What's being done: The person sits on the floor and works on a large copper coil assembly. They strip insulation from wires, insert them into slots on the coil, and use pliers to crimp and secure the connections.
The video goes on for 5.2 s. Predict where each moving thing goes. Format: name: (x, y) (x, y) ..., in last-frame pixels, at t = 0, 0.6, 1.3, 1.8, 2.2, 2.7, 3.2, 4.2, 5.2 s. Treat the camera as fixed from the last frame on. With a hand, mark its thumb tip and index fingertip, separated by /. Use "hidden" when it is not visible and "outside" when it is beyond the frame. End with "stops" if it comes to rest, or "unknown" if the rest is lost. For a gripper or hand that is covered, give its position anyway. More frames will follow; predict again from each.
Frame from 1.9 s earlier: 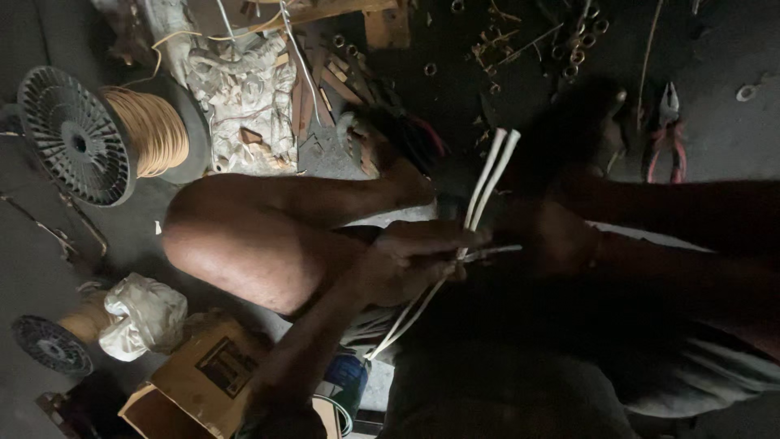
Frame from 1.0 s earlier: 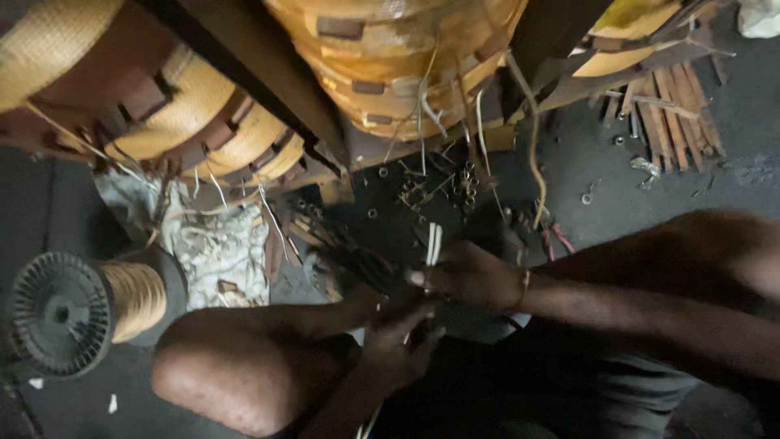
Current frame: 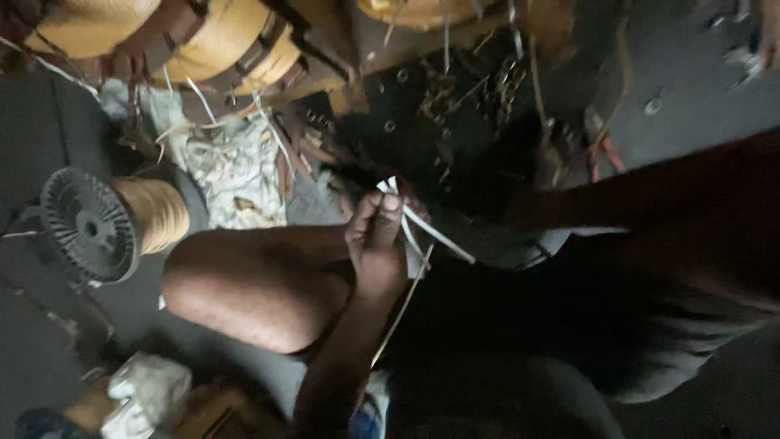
short white insulating sleeve: (429, 228) (434, 229) (443, 225) (520, 178) (520, 140) (526, 145) (515, 147) (543, 59) (502, 17)
short white insulating sleeve: (407, 228) (406, 220) (417, 215) (481, 143) (492, 102) (491, 103) (486, 100) (490, 34) (466, 29)
long white sleeving tube: (400, 311) (411, 317) (419, 314) (406, 348) (422, 289) (419, 273) (423, 291) hidden hidden
left hand: (391, 200)/(402, 202) (391, 207)/(401, 210) (409, 207)/(411, 200) (511, 135)/(507, 115) (534, 85)/(533, 71) (536, 89)/(534, 82) (529, 85)/(534, 82) (525, 30)/(537, 25) (503, 10)/(502, 9)
right hand: (457, 238)/(460, 221) (462, 240)/(463, 226) (488, 211)/(489, 201) outside outside (535, 28)/(531, 15) (525, 34)/(532, 18) outside outside

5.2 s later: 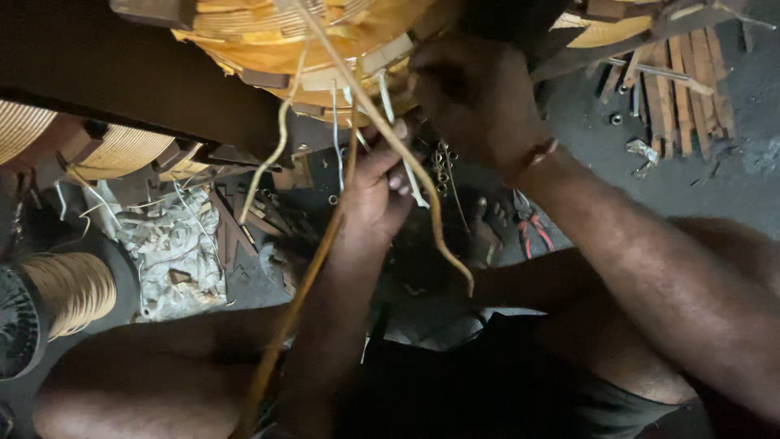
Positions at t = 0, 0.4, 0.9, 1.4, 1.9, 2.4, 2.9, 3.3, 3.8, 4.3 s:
short white insulating sleeve: (400, 140) (390, 138) (426, 235) (409, 290) (400, 240) (402, 248) (424, 242) (415, 235) (406, 166) (399, 146)
short white insulating sleeve: (368, 149) (354, 149) (392, 213) (382, 266) (360, 228) (365, 221) (376, 215) (368, 203) (352, 128) (352, 137)
left hand: (399, 136)/(401, 132) (376, 134)/(386, 121) (422, 218)/(423, 212) (413, 278)/(416, 269) (398, 215)/(397, 205) (409, 216)/(405, 208) (418, 225)/(422, 206) (405, 206)/(421, 201) (380, 114)/(402, 104) (376, 120)/(386, 121)
right hand: (425, 76)/(427, 66) (400, 72)/(428, 76) (384, 80)/(376, 97) (425, 227)/(428, 216) (402, 159)/(405, 157) (387, 164)/(405, 176) (396, 159)/(402, 160) (393, 147)/(392, 144) (422, 115)/(422, 129) (392, 158)/(390, 158)

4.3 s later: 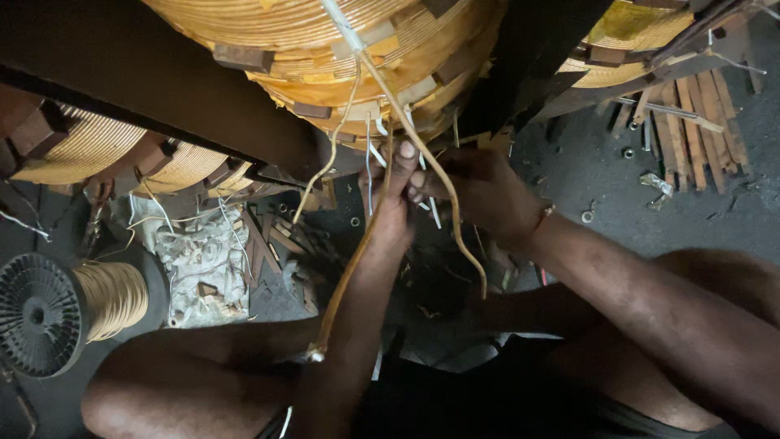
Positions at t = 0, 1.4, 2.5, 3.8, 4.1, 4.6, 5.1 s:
short white insulating sleeve: (424, 171) (418, 155) (419, 156) (440, 149) (432, 135) (418, 119) (433, 130)
short white insulating sleeve: (383, 162) (375, 141) (372, 130) (397, 139) (386, 119) (407, 185) (422, 188)
left hand: (405, 147)/(413, 149) (399, 136)/(415, 133) (399, 114)/(413, 103) (418, 121)/(423, 111) (413, 108)/(433, 105) (442, 178)/(443, 178) (447, 183)/(447, 187)
right hand: (419, 180)/(416, 181) (423, 187)/(414, 192) (435, 83)/(445, 77) (470, 89)/(471, 103) (457, 182)/(442, 151) (425, 125)/(412, 136) (428, 119)/(424, 96)

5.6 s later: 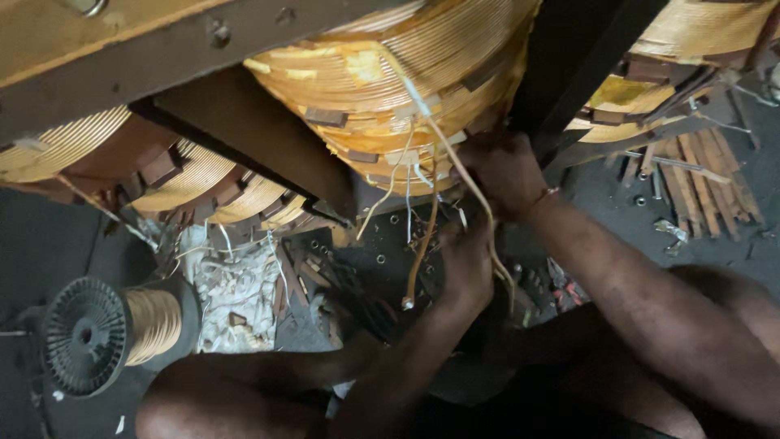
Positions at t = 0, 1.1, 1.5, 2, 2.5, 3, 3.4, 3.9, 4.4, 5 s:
short white insulating sleeve: hidden hidden (462, 192) (463, 184) (463, 174) stops
short white insulating sleeve: (463, 222) (466, 226) (453, 234) (450, 286) (413, 279) (427, 286) (417, 295) (416, 298) (413, 293) (417, 236)
left hand: (481, 215)/(487, 219) (487, 213)/(491, 232) (476, 222)/(485, 220) (461, 255)/(469, 265) (417, 249)/(420, 231) (435, 254)/(437, 244) (434, 254)/(436, 247) (427, 259)/(426, 252) (415, 249)/(428, 249) (406, 200)/(414, 196)
right hand: (457, 194)/(458, 174) (459, 164)/(464, 161) (449, 172)/(456, 167) (455, 180)/(461, 162) (442, 197)/(439, 198) (422, 226)/(423, 209) (426, 211)/(425, 211) (413, 219)/(412, 214) (415, 217)/(417, 216) (450, 171)/(444, 159)

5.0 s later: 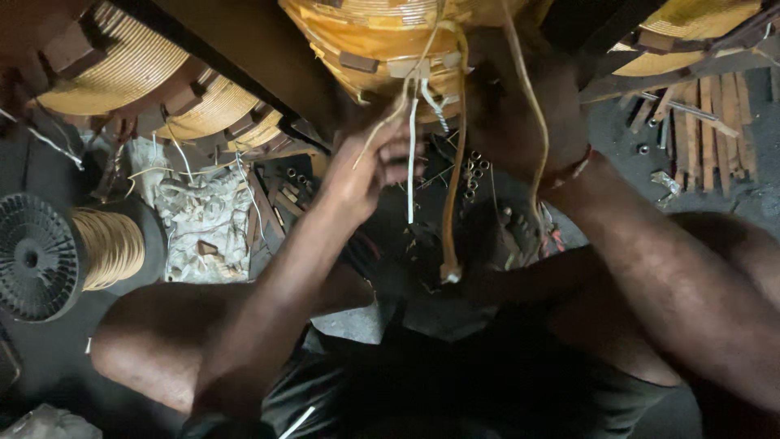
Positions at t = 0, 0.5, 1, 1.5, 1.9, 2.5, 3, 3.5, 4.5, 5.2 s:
short white insulating sleeve: (412, 165) (413, 137) (412, 128) (420, 115) (417, 119) (423, 119) (410, 130) (408, 122) (399, 106) (403, 105)
left hand: (403, 119)/(412, 116) (412, 125)/(421, 120) (411, 118)/(418, 115) (418, 117)/(428, 116) (410, 115)/(433, 112) (410, 94)/(436, 91) (418, 83)/(420, 89) (408, 114)/(418, 105) (408, 82)/(406, 71) (391, 85)/(407, 104)
right hand: (464, 83)/(461, 65) (455, 87)/(461, 61) (452, 89)/(458, 63) (459, 90)/(465, 68) (438, 139)/(443, 118) (408, 174)/(404, 184) (372, 233)/(385, 232) (398, 193)/(398, 196) (394, 175)/(385, 172) (406, 159)/(401, 174)

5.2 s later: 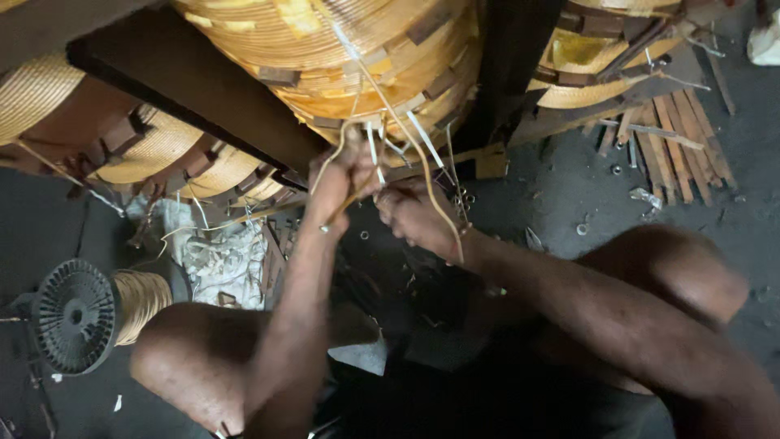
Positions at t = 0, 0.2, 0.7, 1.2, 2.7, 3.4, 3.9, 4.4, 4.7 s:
short white insulating sleeve: (425, 139) (425, 139) (425, 139) (425, 139) (434, 129) (431, 133) (425, 126) (419, 123) (419, 123)
short white insulating sleeve: (374, 154) (372, 144) (391, 154) hidden (393, 130) (395, 134) (392, 135) (384, 137) (383, 136)
left hand: (362, 139)/(378, 153) (373, 150)/(382, 151) (391, 140)/(393, 138) (389, 136)/(373, 129) (402, 140)/(409, 133) (403, 145)/(410, 140) (397, 142)/(393, 129) (400, 142)/(404, 136) (397, 141)/(402, 140)
right hand: (384, 198)/(381, 210) (396, 189)/(384, 205) (418, 178)/(398, 200) (410, 185)/(407, 199) (460, 163)/(455, 155) (442, 139)/(440, 136) (438, 139)/(428, 130) (420, 141)/(421, 128) (417, 160)/(412, 132)

